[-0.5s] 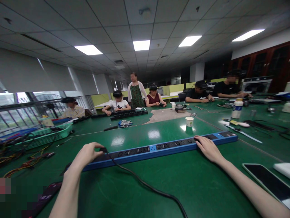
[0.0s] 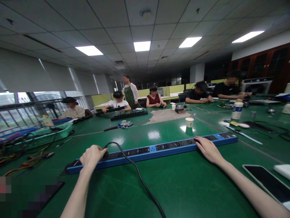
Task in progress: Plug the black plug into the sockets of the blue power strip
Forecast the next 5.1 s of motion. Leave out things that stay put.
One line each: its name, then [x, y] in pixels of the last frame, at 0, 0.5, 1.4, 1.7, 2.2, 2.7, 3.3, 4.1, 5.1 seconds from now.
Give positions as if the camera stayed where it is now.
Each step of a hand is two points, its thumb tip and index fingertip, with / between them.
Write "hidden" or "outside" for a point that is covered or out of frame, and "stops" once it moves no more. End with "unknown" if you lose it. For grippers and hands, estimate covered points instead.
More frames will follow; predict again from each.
black plug with cord: [104, 151] [104, 151] [105, 150] [105, 150] [105, 150] [106, 151] [105, 143] [111, 150] [128, 145]
left hand: [108, 147]/[102, 151] [107, 148]/[102, 151] [108, 147]/[103, 152] [109, 148]/[103, 151] [108, 148]/[102, 152] [108, 152]/[104, 152] [108, 143]/[104, 144] [114, 149]/[109, 152] [126, 148]/[129, 144]

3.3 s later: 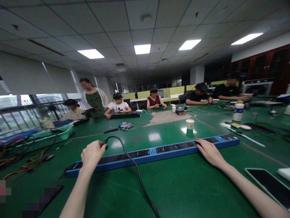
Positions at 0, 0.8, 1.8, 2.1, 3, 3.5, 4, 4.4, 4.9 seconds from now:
black plug with cord: [105, 145] [111, 152] [127, 147] [127, 152] [132, 151] [131, 152] [149, 149] [152, 150] [156, 150]
left hand: [108, 146]/[103, 146] [113, 152]/[109, 154] [126, 150]/[128, 146] [126, 152]/[130, 149] [132, 152]/[131, 152] [133, 153]/[134, 154] [150, 148]/[150, 146] [154, 149]/[153, 151] [157, 151]/[156, 153]

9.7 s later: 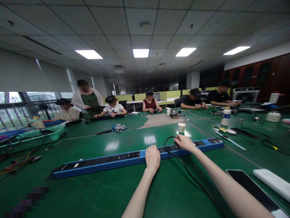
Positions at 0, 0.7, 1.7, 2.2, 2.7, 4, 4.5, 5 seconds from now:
black plug with cord: [177, 142] [174, 144] [179, 135] [193, 133] [191, 135] [184, 144] [191, 127] [196, 133]
right hand: [175, 139]/[178, 141] [172, 140]/[176, 140] [178, 134]/[181, 136] [193, 129]/[192, 132] [192, 137]/[192, 134] [187, 144]/[186, 142] [191, 130]/[192, 127] unknown

